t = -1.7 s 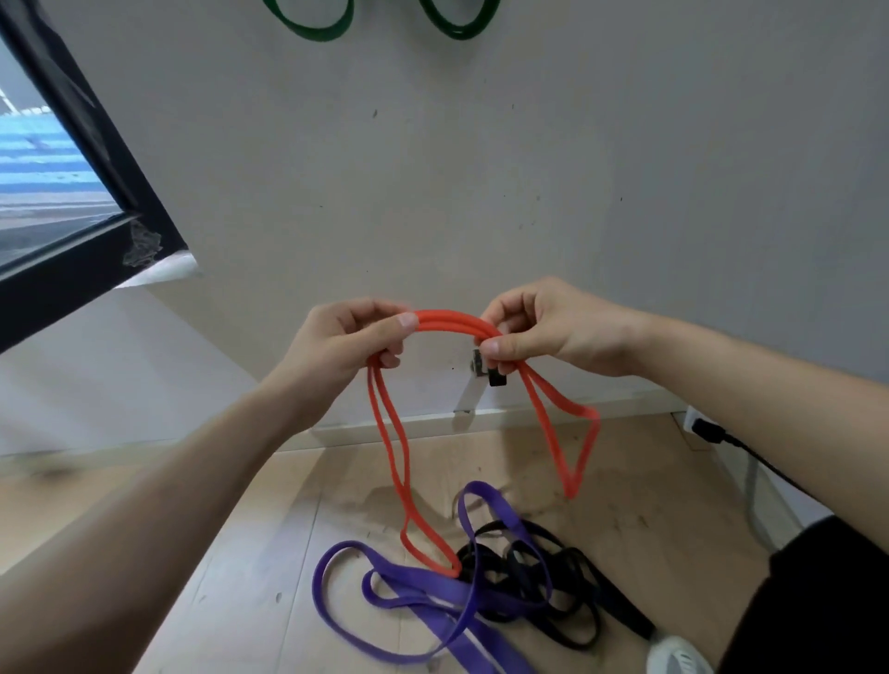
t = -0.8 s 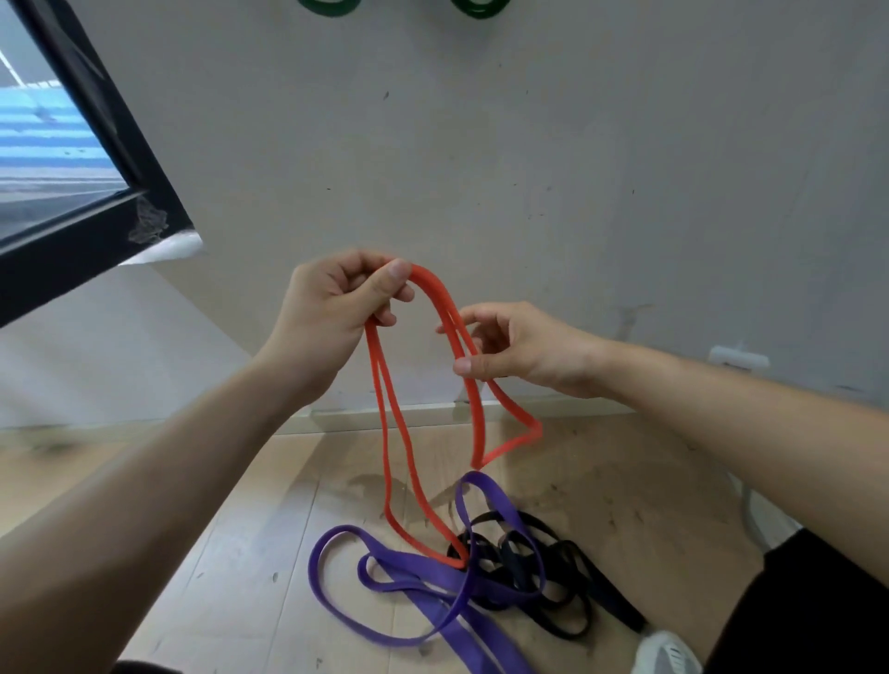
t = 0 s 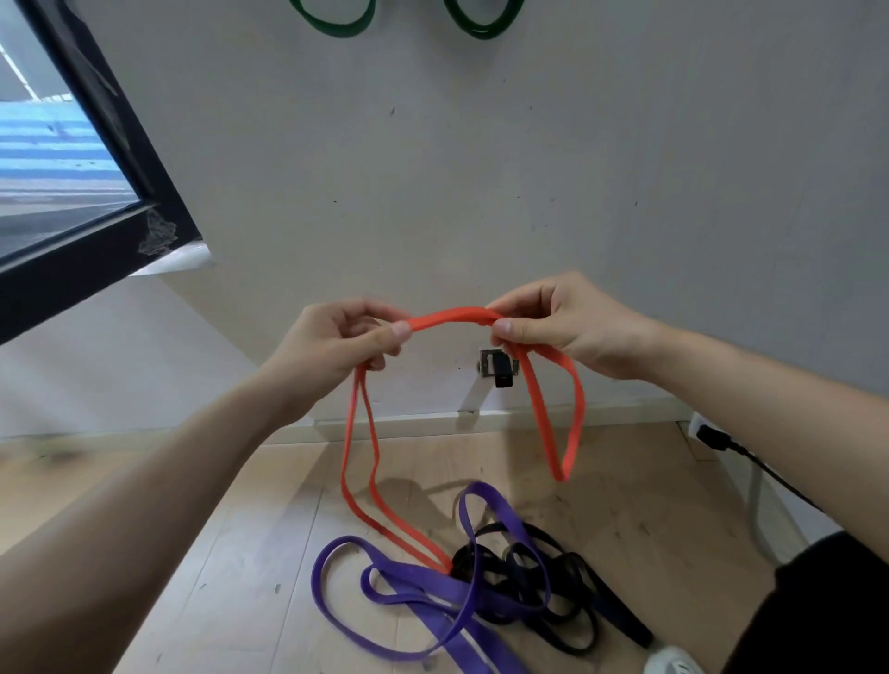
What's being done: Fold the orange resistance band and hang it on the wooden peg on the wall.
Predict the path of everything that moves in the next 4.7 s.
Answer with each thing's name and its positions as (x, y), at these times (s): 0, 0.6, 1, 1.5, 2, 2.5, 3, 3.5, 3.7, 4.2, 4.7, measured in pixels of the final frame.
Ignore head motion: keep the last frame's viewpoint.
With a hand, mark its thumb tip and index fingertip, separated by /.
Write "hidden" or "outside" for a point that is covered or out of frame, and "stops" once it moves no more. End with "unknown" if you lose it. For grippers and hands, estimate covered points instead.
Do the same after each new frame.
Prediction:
orange resistance band: (442, 317) (440, 313) (435, 321) (458, 334) (406, 307) (381, 312) (422, 322) (450, 331) (449, 328) (469, 296) (447, 261)
left hand: (413, 327)/(410, 324) (454, 322)/(450, 319) (408, 326)/(410, 315) (469, 340)/(467, 333) (391, 301)/(389, 304) (367, 310)/(366, 313) (410, 324)/(409, 318) (450, 346)/(449, 331) (452, 369)/(458, 362) (425, 356)/(435, 353) (429, 274)/(448, 273)
right hand: (497, 329)/(481, 327) (487, 392)/(484, 389) (511, 344)/(492, 327) (483, 348)/(473, 326) (558, 436)/(548, 429) (552, 358)/(541, 344) (541, 406)/(526, 383) (461, 339)/(460, 351) (496, 268)/(486, 283) (605, 203)/(590, 218) (541, 397)/(541, 396)

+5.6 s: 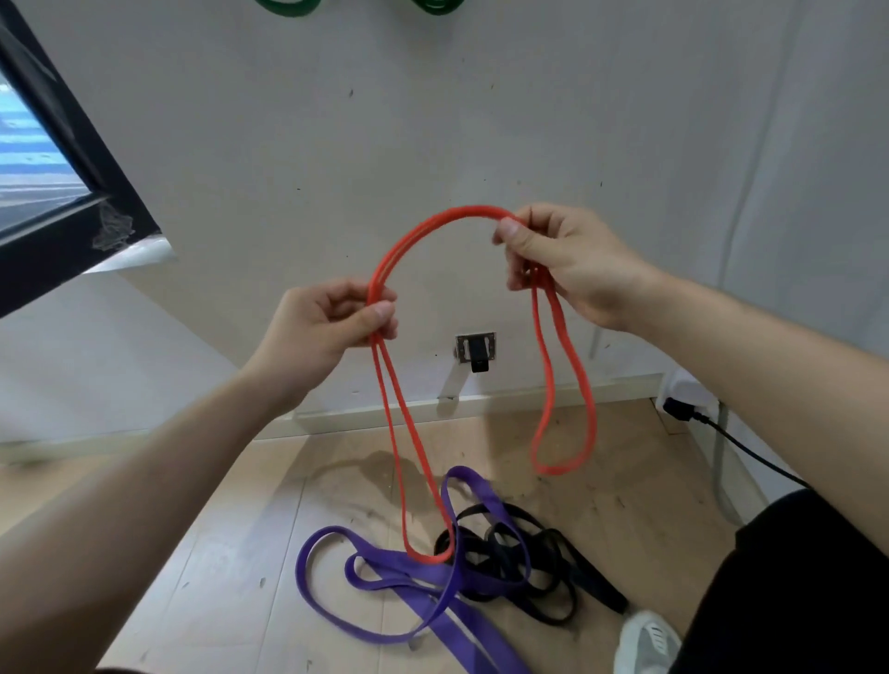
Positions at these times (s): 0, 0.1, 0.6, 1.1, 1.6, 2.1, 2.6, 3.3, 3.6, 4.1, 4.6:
orange resistance band: (431, 222) (442, 231) (449, 269) (438, 269) (456, 308) (469, 312) (426, 315) (441, 268) (452, 227) (415, 168) outside
left hand: (384, 310)/(391, 303) (384, 287)/(392, 283) (431, 288)/(440, 285) (426, 290)/(429, 284) (489, 338)/(496, 326) (467, 364)/(471, 364) (435, 326)/(432, 342) (422, 342)/(425, 331) (382, 285)/(395, 278) (377, 215)/(381, 222) outside
right hand: (501, 231)/(496, 246) (494, 268)/(492, 271) (456, 293)/(454, 291) (438, 284)/(434, 281) (462, 210)/(452, 210) (585, 140)/(580, 150) (557, 364)/(536, 345) (462, 254)/(469, 271) (508, 230)/(507, 240) (459, 235)/(458, 223) outside

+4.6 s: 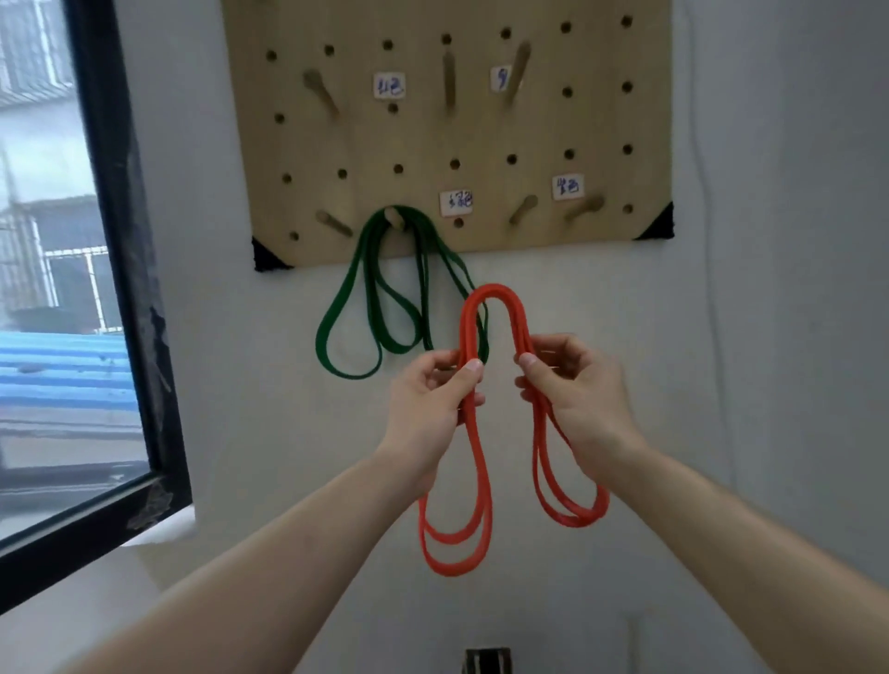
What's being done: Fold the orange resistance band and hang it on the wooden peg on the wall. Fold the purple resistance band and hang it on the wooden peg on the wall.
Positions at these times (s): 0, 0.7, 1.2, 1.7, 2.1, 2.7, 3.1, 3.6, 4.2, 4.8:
orange resistance band: (493, 292) (531, 284) (528, 402) stops
left hand: (475, 361)/(474, 356) (510, 224)/(506, 236) (519, 309)/(503, 290) outside/(472, 673) outside outside outside (405, 638)/(409, 644) (346, 578)/(355, 578) outside
right hand: (525, 356)/(524, 340) (529, 232)/(537, 228) (539, 334)/(545, 318) outside/(522, 658) outside outside outside outside outside (458, 643)/(460, 608)

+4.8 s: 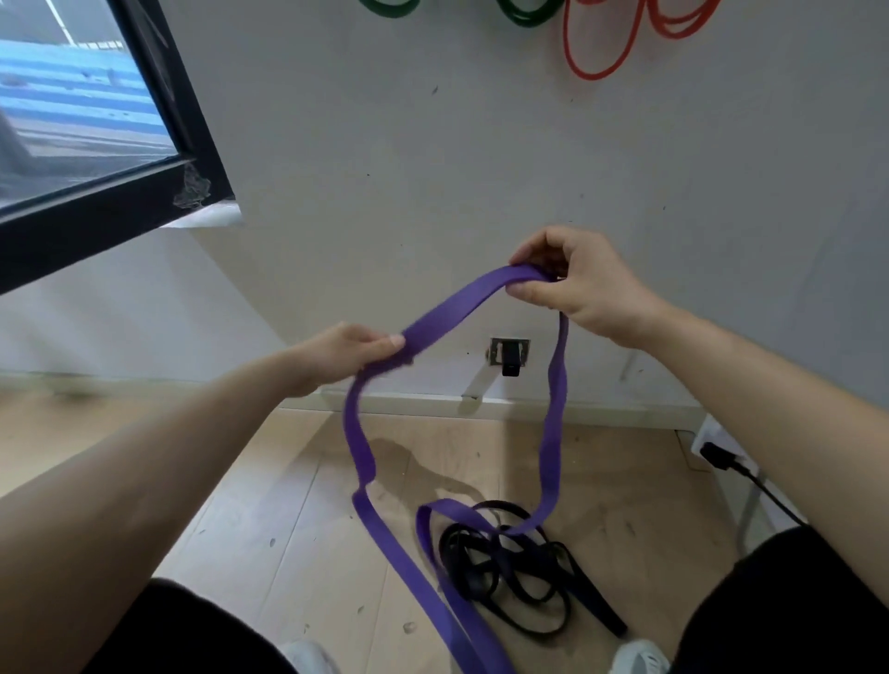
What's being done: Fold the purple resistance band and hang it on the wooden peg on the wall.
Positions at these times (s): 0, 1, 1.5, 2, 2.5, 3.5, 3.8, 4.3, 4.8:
purple resistance band: (458, 306) (552, 374) (492, 351) (469, 376) (489, 391) (479, 338) (509, 327) (504, 365) (557, 303)
left hand: (408, 336)/(406, 365) (569, 351)/(576, 345) (499, 331)/(502, 307) (500, 315)/(494, 297) (495, 358)/(492, 332) (464, 288)/(462, 276) (491, 255)/(492, 240) (513, 320)/(498, 275) (519, 367)/(514, 347)
right hand: (509, 291)/(514, 265) (587, 194)/(586, 178) (640, 201)/(637, 192) (566, 292)/(561, 250) (503, 334)/(503, 317) (611, 297)/(604, 287) (561, 374)/(549, 359) (517, 281)/(516, 268) (686, 127)/(672, 154)

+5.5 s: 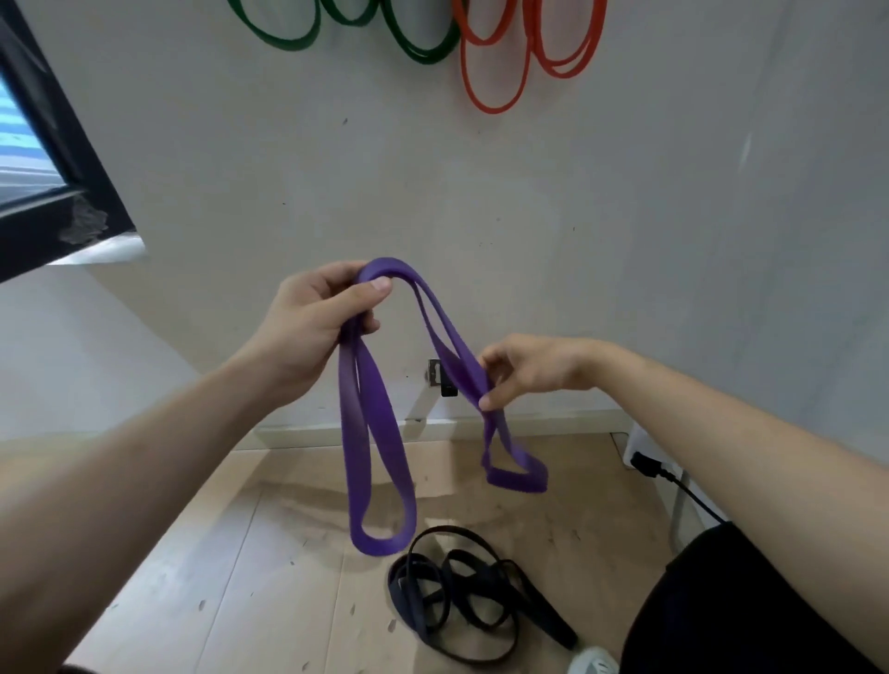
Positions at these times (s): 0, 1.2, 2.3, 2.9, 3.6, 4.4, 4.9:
purple resistance band: (389, 268) (458, 291) (457, 261) (453, 336) (484, 237) (549, 276) (519, 254)
left hand: (383, 287)/(394, 280) (427, 372)/(418, 326) (416, 380)/(419, 358) (438, 339)/(434, 302) (394, 429)/(396, 423) (343, 323)/(364, 324) (421, 395)/(392, 353)
right hand: (485, 407)/(476, 394) (524, 247)/(515, 262) (482, 254)/(477, 249) (447, 368)/(437, 351) (487, 246)/(481, 244) (546, 280)/(543, 285) (536, 253)/(525, 263)

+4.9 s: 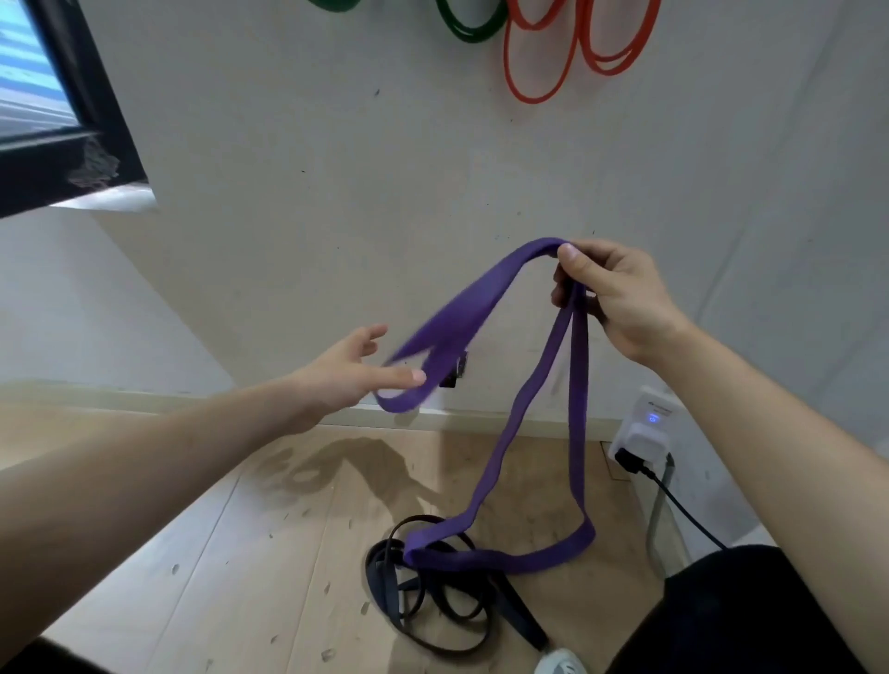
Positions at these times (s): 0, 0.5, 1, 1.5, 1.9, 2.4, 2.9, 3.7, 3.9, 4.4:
purple resistance band: (542, 249) (564, 255) (547, 299) (515, 383) (521, 370) (499, 395) (444, 355) (451, 277) (456, 236) (428, 307)
left hand: (427, 380)/(399, 336) (393, 320)/(404, 335) (345, 254)/(378, 261) (360, 287)/(386, 295) (347, 278)/(363, 301) (359, 338)/(362, 325) (438, 377)/(426, 367) (342, 350)/(327, 331) (362, 386)/(348, 356) (435, 349)/(429, 329)
right hand: (559, 250)/(547, 259) (584, 253)/(576, 270) (552, 315)/(551, 324) (519, 406)/(522, 400) (531, 391)/(542, 389) (478, 367)/(476, 351) (460, 392)/(454, 368) (499, 289)/(496, 270) (495, 233)/(492, 216) (434, 327)/(432, 288)

